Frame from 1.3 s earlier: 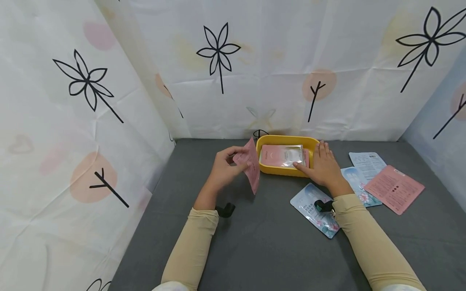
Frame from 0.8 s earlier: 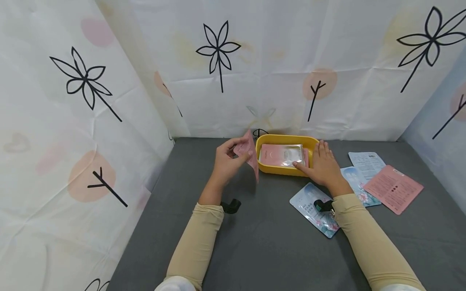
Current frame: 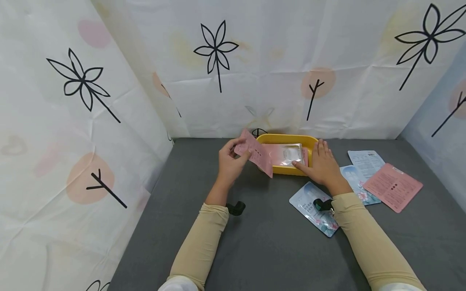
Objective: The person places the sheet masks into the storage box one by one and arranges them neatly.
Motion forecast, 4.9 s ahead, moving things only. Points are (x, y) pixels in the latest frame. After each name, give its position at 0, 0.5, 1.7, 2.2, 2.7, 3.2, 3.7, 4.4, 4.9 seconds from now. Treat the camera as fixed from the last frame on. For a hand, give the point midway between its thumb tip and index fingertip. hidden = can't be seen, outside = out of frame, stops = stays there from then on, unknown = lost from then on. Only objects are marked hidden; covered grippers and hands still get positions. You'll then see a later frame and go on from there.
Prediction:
pink sheet mask packet: (256, 153) (262, 149) (280, 151) (280, 151) (280, 153) (272, 156) stops
left hand: (248, 145) (250, 148) (264, 157) (265, 156) (268, 155) (269, 147) stops
right hand: (305, 152) (305, 152) (306, 152) (306, 152) (305, 152) (306, 152) (306, 152) (320, 154) (319, 194)

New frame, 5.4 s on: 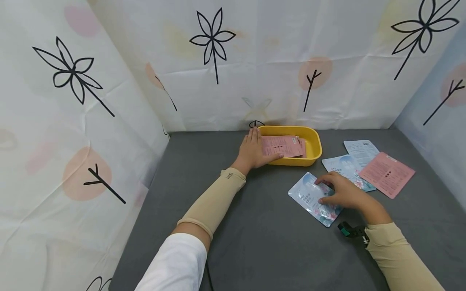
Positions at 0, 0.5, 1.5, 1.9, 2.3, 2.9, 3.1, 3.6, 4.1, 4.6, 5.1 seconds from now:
blue floral sheet mask packet: (316, 199) (319, 203) (328, 147) (318, 148) (293, 146) stops
pink sheet mask packet: (387, 175) (387, 175) (387, 175) (387, 175) (387, 175) (387, 175) (387, 175) (386, 174) (386, 174) (382, 172) (375, 173)
right hand: (315, 194) (317, 192) (338, 148) (329, 147) (322, 151) (328, 159) (344, 159) (394, 168) (402, 176) (395, 172) (391, 172)

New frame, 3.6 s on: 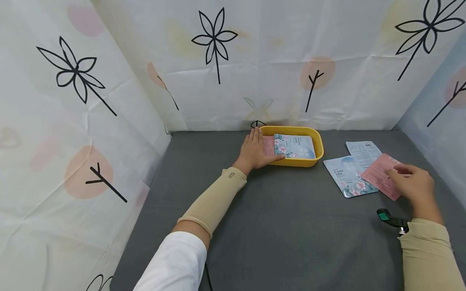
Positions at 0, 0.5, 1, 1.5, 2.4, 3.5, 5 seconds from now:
pink sheet mask packet: (388, 175) (388, 176) (384, 174) (377, 175) (377, 162) (341, 143) (300, 146)
right hand: (397, 170) (405, 178) (397, 174) (393, 173) (394, 151) (359, 135) (323, 152)

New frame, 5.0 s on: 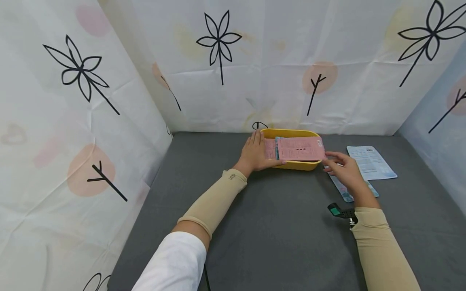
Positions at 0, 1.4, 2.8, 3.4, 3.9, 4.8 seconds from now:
pink sheet mask packet: (301, 149) (271, 149) stops
blue floral sheet mask packet: (348, 187) (348, 180) (351, 167) (342, 149) (331, 144) (294, 149)
right hand: (325, 155) (354, 179) (361, 154) (357, 139) (342, 140) (334, 153)

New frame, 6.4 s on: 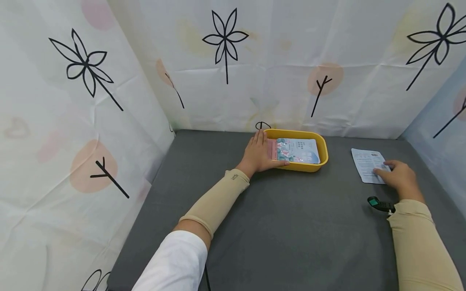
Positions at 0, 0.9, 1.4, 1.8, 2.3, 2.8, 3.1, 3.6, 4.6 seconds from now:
pale blue sheet mask packet with text: (372, 166) (367, 169) (366, 157) (357, 146) (349, 141) (339, 148) (323, 151) (307, 149) (305, 151)
right hand: (384, 167) (381, 164) (373, 149) (363, 139) (354, 134) (347, 142) (337, 150) (329, 154) (325, 164)

